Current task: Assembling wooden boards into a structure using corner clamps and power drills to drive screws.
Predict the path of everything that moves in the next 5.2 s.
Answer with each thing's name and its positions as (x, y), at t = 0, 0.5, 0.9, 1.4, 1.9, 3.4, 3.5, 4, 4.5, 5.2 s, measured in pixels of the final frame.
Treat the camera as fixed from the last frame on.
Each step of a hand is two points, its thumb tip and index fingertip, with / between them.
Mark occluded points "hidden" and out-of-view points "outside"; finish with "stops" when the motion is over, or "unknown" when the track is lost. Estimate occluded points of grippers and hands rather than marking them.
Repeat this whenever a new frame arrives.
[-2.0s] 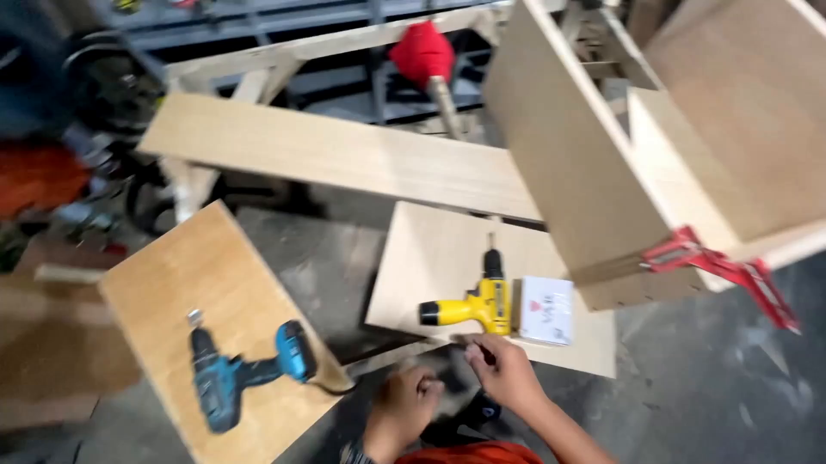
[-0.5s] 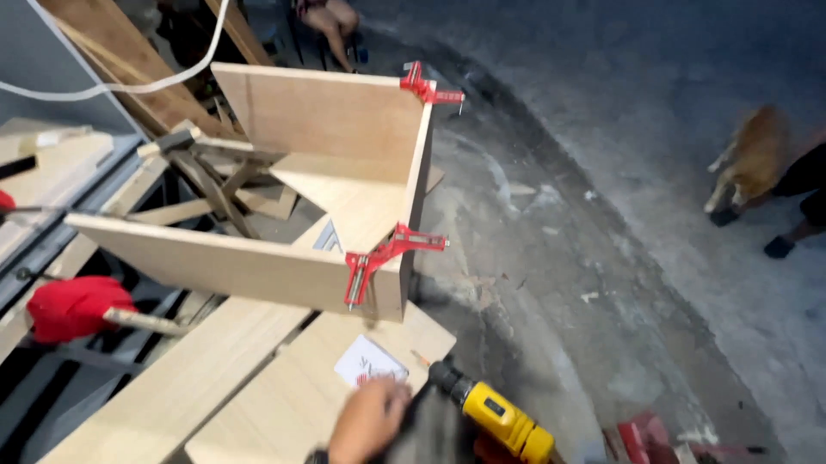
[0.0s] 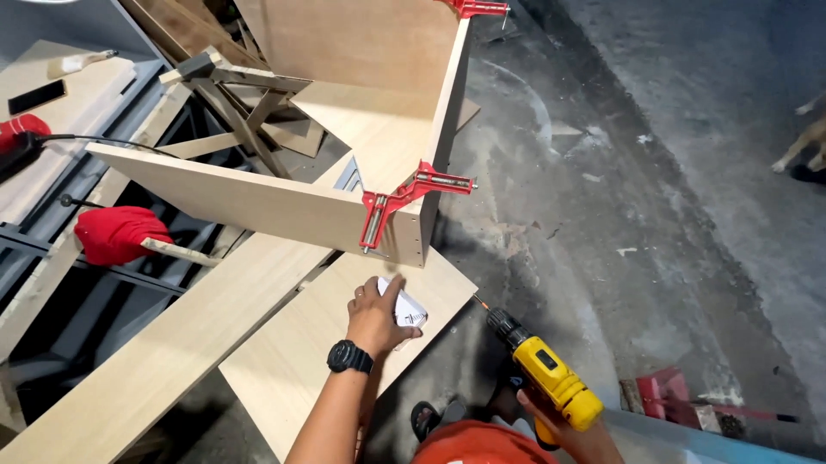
yellow cordless drill: (547, 371) (528, 369) (514, 370) (518, 369) (532, 357) (660, 172) (657, 156) (591, 135) (550, 118) (543, 113)
white cardboard screw box: (401, 307) (387, 317) (387, 315) (394, 320) (398, 317) hidden hidden hidden hidden hidden
black screw: hidden hidden hidden hidden hidden (574, 112) (570, 103) (527, 100) (491, 100) (479, 102)
left hand: (419, 337)/(400, 281) (344, 334)/(357, 308) (401, 320)/(384, 339) (371, 322)/(385, 319) (388, 305)/(391, 309) (572, 106)/(577, 108) (570, 96)/(573, 97) (523, 94)/(523, 96) (488, 96)/(487, 101) (479, 100)/(478, 102)
right hand: (523, 401)/(530, 382) (504, 397)/(509, 382) (495, 399)/(496, 387) (497, 392)/(503, 375) (512, 378)/(520, 373) (632, 187)/(626, 195) (627, 169)/(623, 180) (576, 146)/(571, 148) (539, 128)/(529, 131) (533, 121)/(521, 129)

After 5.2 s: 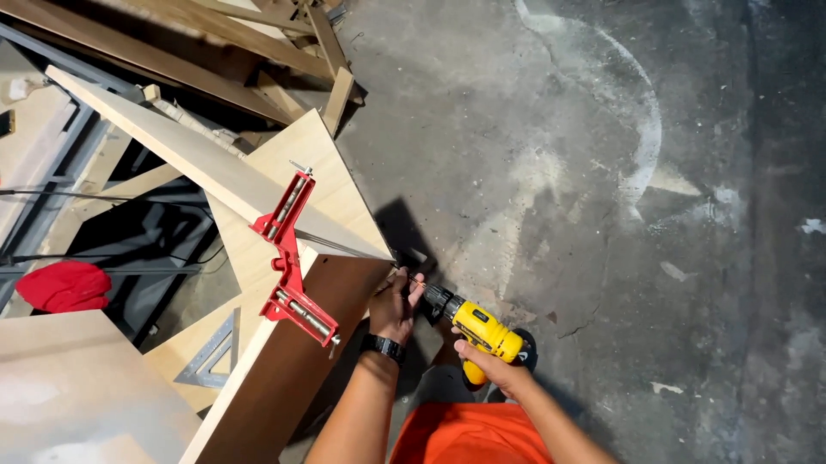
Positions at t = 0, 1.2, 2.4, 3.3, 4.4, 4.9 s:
yellow cordless drill: (484, 330) (481, 328) (493, 352) (485, 335) (493, 360) (493, 358)
black screw: (404, 273) (403, 274) (411, 297) (409, 285) (412, 297) (416, 295)
left hand: (404, 272)/(406, 270) (414, 315)/(418, 325) (315, 176)/(323, 171) (231, 231)/(251, 188) (247, 261)/(261, 243) (273, 240)/(277, 235)
right hand: (458, 343)/(453, 328) (452, 343)/(449, 328) (465, 360)/(471, 356) (459, 348)/(461, 333) (463, 368)/(464, 357) (463, 366)/(466, 357)

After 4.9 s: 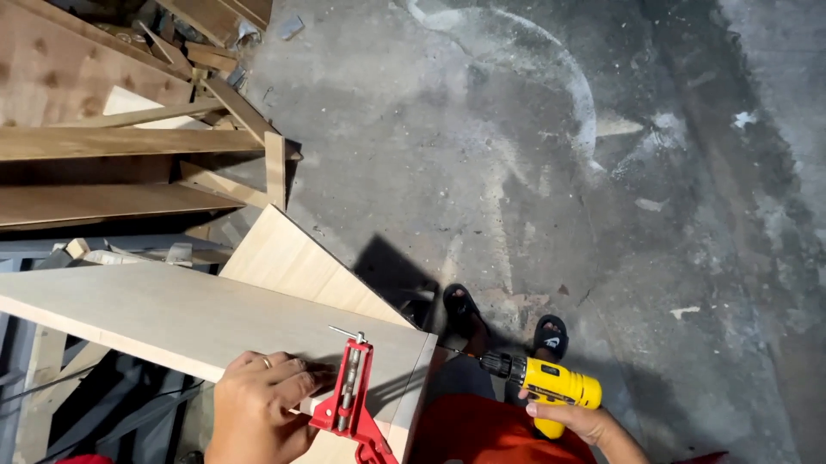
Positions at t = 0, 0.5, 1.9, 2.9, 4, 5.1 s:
left hand: (310, 398)/(312, 392) (292, 428)/(330, 365) (404, 337)/(394, 341) (418, 327)/(406, 336) (443, 323)/(430, 331) (440, 340)/(424, 338)

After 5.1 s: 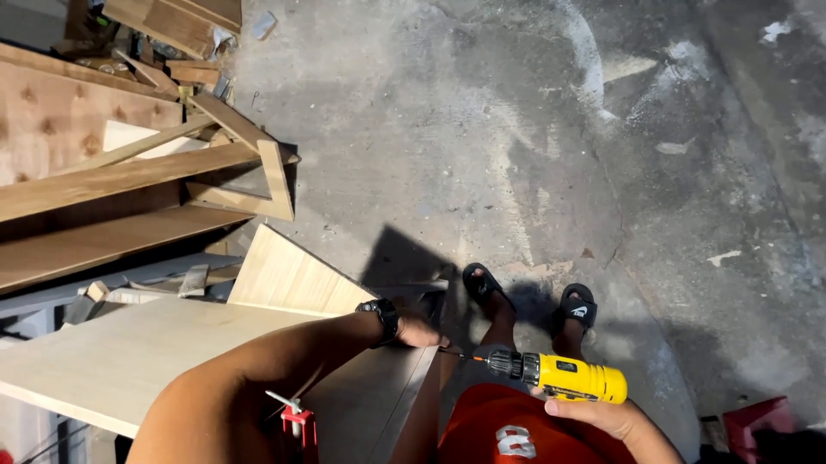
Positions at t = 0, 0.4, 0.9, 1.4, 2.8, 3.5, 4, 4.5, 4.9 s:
yellow cordless drill: (572, 378) (567, 371) (566, 375) (566, 372) (560, 375) (552, 374) (545, 373) stops
left hand: (453, 343)/(439, 338) (435, 327)/(441, 333) (449, 341)/(440, 340) (432, 346)/(440, 347) (440, 345)/(434, 346) (436, 349)/(438, 347) (434, 350)/(433, 349) (427, 347)/(431, 349) (435, 332)/(445, 321)
right hand: (548, 405)/(539, 389) (546, 399)/(536, 380) (547, 402)/(538, 382) (545, 400)/(538, 386) (538, 402)/(533, 391) (532, 400)/(532, 390) (526, 397)/(526, 390) (523, 398)/(520, 384) (526, 395)/(522, 379)

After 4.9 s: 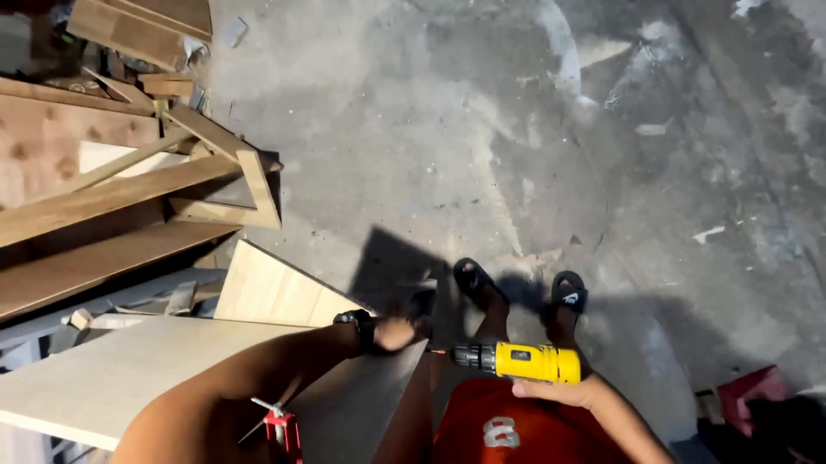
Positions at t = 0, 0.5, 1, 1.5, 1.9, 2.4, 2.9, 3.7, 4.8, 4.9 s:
yellow cordless drill: (528, 362) (553, 337) (542, 330) (540, 322) (557, 311) (565, 333) outside outside outside outside
left hand: (424, 330)/(434, 318) (421, 328)/(400, 338) (390, 314)/(388, 313) (374, 328)/(386, 323) (199, 359)/(210, 338) outside outside outside outside outside
right hand: (515, 387)/(511, 371) (530, 363)/(532, 359) (522, 362)/(517, 348) (527, 362)/(524, 342) (547, 368)/(529, 343) (572, 418)/(548, 382) outside outside outside outside

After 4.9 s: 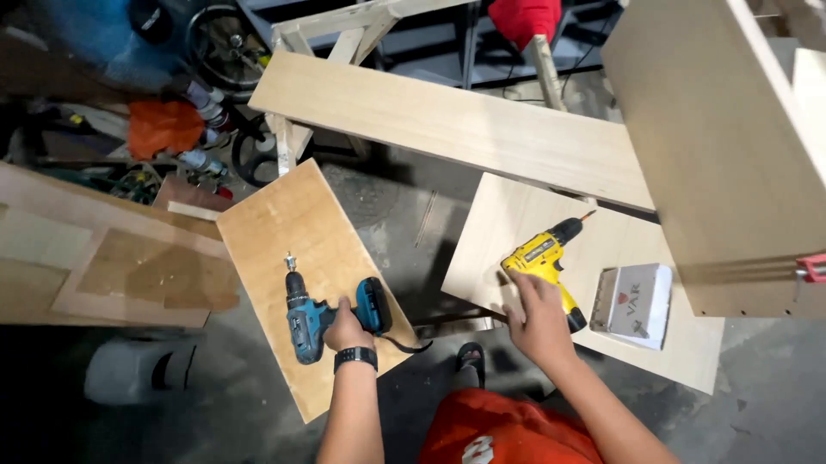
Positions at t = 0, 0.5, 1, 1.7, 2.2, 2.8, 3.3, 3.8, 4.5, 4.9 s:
blue cordless drill: (307, 325) (503, 320) outside outside outside outside outside outside stops
left hand: (341, 294)/(344, 310) (534, 407)/(526, 393) outside outside outside outside outside outside outside outside
right hand: (506, 309)/(513, 272) (586, 433)/(550, 378) outside outside outside outside outside outside outside outside

